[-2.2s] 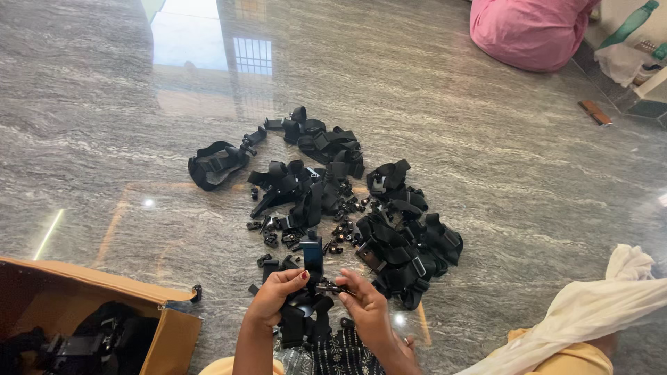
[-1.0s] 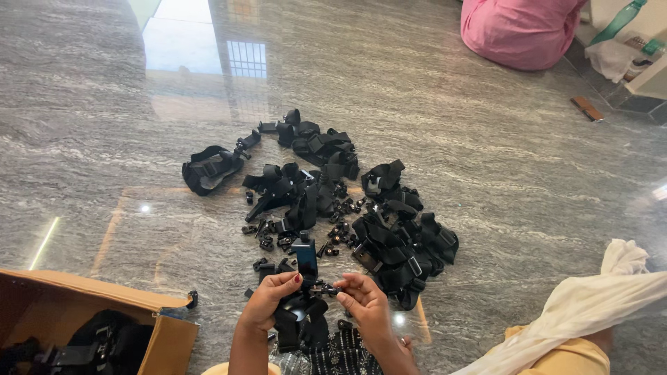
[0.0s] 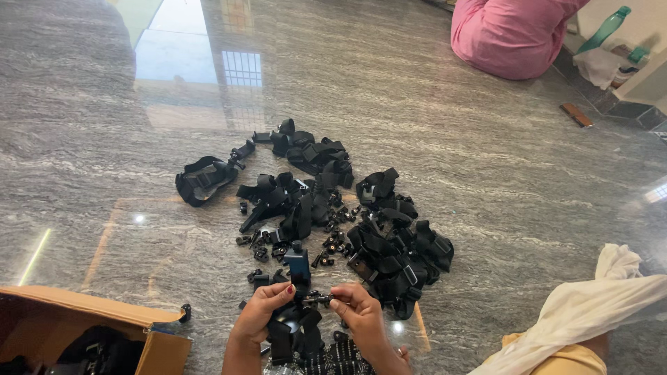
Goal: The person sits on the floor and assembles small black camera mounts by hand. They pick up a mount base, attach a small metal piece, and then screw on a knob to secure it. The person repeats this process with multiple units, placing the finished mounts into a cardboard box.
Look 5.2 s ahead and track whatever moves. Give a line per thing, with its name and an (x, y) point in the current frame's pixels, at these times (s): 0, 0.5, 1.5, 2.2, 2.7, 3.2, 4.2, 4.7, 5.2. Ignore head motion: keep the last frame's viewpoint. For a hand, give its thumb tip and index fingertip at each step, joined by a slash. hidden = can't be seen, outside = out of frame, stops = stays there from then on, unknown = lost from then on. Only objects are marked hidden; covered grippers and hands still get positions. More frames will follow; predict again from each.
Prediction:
black phone mount with head strap: (298, 301) (297, 302) (300, 302) (296, 304) (293, 313) (296, 309) (298, 311) (298, 318) (309, 338)
black thumbscrew knob: (325, 299) (325, 302) (331, 301) (327, 299) (322, 309) (324, 307) (325, 311) (322, 313) (324, 322)
left hand: (291, 288)/(300, 287) (291, 288)/(299, 288) (295, 287)/(304, 287) (292, 287)/(299, 287) (292, 297)/(300, 292) (294, 297)/(301, 289) (296, 299)/(304, 293) (294, 299)/(302, 293) (296, 325)/(304, 326)
right hand: (332, 303)/(331, 291) (331, 309)/(333, 297) (336, 307)/(340, 289) (337, 305)/(335, 292) (332, 320)/(332, 309) (333, 309)/(331, 301) (339, 313)/(338, 303) (327, 321)/(327, 306) (328, 312)/(332, 308)

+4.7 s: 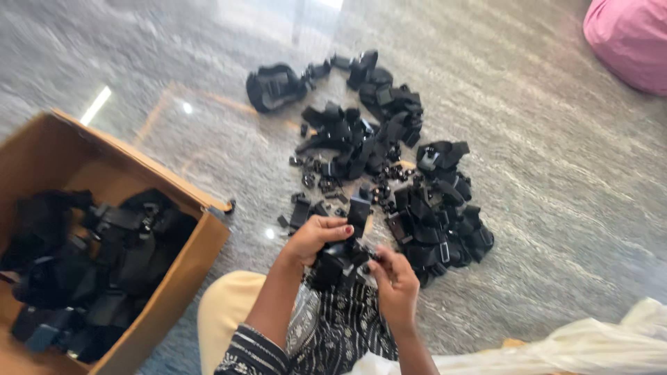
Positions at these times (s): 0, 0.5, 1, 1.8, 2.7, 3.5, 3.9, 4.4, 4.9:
black phone mount with head strap: (346, 248) (345, 268) (338, 266) (342, 266) stops
black thumbscrew knob: (371, 254) (365, 262) (357, 257) (363, 261) (366, 265) (369, 274) stops
left hand: (349, 229)/(355, 228) (338, 252)/(344, 256) (330, 251)/(340, 251) (339, 245)/(341, 254) (342, 250)/(349, 252) (345, 252)/(350, 254) (345, 251)/(352, 254) (344, 248)/(349, 252) (342, 244)/(345, 251)
right hand: (374, 263)/(378, 250) (373, 255)/(375, 252) (363, 253)/(373, 263) (366, 264)/(369, 258) (373, 271)/(372, 269) (382, 277)/(382, 272) (375, 276)/(374, 266) (370, 280)/(376, 263) (374, 280)/(380, 270)

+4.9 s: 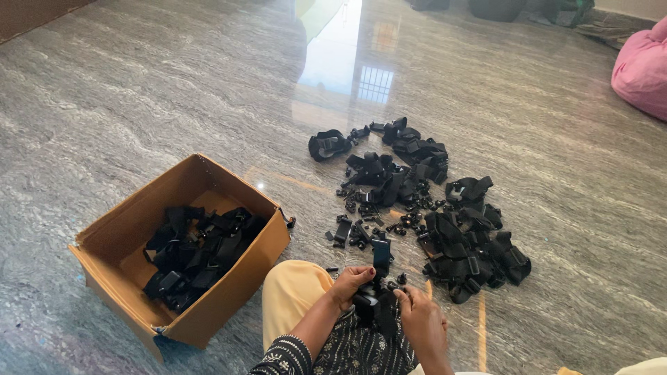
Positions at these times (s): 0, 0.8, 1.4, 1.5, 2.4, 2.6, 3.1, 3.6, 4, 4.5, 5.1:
right hand: (399, 291)/(407, 288) (399, 291)/(405, 296) (399, 291)/(403, 301) (401, 284)/(405, 285) (397, 293)/(409, 282) (395, 292)/(402, 294) (394, 291)/(403, 279) (400, 284)/(404, 289) (394, 292)/(400, 290) (391, 294)/(403, 284) (397, 288)/(408, 277)

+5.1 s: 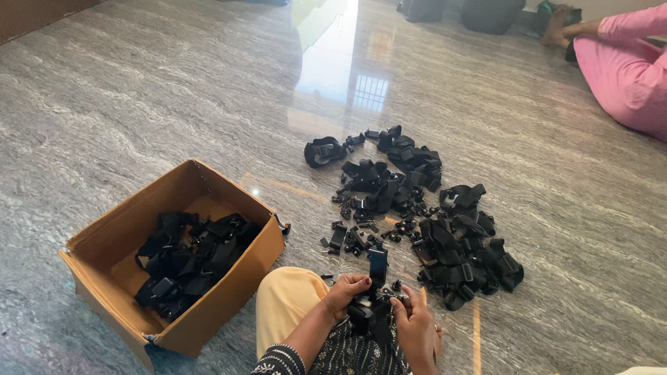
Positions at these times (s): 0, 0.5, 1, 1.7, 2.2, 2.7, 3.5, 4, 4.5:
black phone mount with head strap: (373, 297) (372, 296) (372, 297) (373, 303) (362, 296) (360, 294) (357, 294) (351, 300) (351, 298)
black thumbscrew knob: (394, 296) (389, 296) (392, 295) (394, 297) (382, 296) (380, 287) (378, 285) (369, 292) (369, 291)
left hand: (368, 279)/(376, 285) (367, 277)/(373, 284) (368, 279)/(373, 285) (365, 285)/(369, 293) (352, 280)/(361, 285) (347, 277)/(359, 281) (350, 283)/(350, 273) stops
right hand: (393, 296)/(404, 285) (394, 302)/(399, 306) (392, 301)/(401, 292) (392, 303)/(398, 299) (379, 296)/(386, 309) (379, 289)/(387, 313) (384, 282)/(385, 290) (593, 368)/outside outside

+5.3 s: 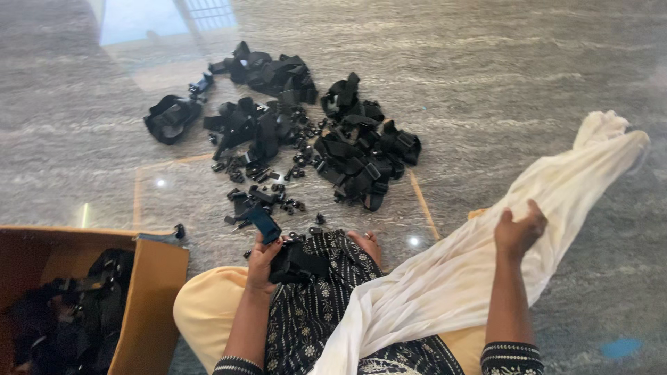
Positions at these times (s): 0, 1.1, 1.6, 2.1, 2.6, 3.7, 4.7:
black thumbscrew knob: (296, 237) (302, 245) stops
right hand: (507, 207)/(532, 196) (307, 252)/(306, 237) (310, 250)/(310, 240) (312, 242)/(319, 259) (311, 242)/(318, 246) (305, 240)/(306, 236) (303, 246)/(304, 235)

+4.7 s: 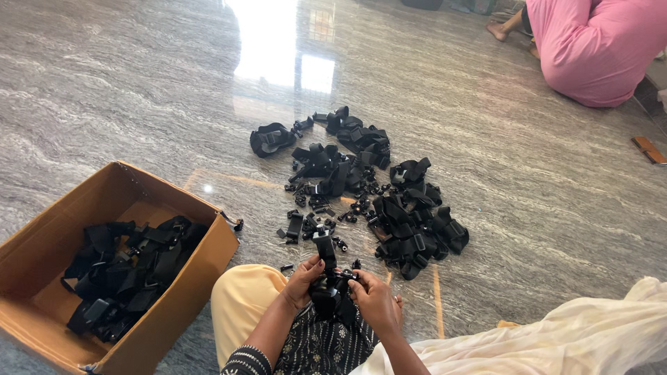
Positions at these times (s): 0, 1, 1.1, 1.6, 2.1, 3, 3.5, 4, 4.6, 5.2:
right hand: (349, 278)/(351, 271) (353, 278)/(353, 277) (353, 278)/(354, 280) (349, 280)/(357, 270) (353, 279)/(356, 266) (356, 280)/(360, 276) (354, 279)/(359, 268) (356, 280)/(359, 275) (357, 281)/(359, 285) (358, 281)/(362, 275)

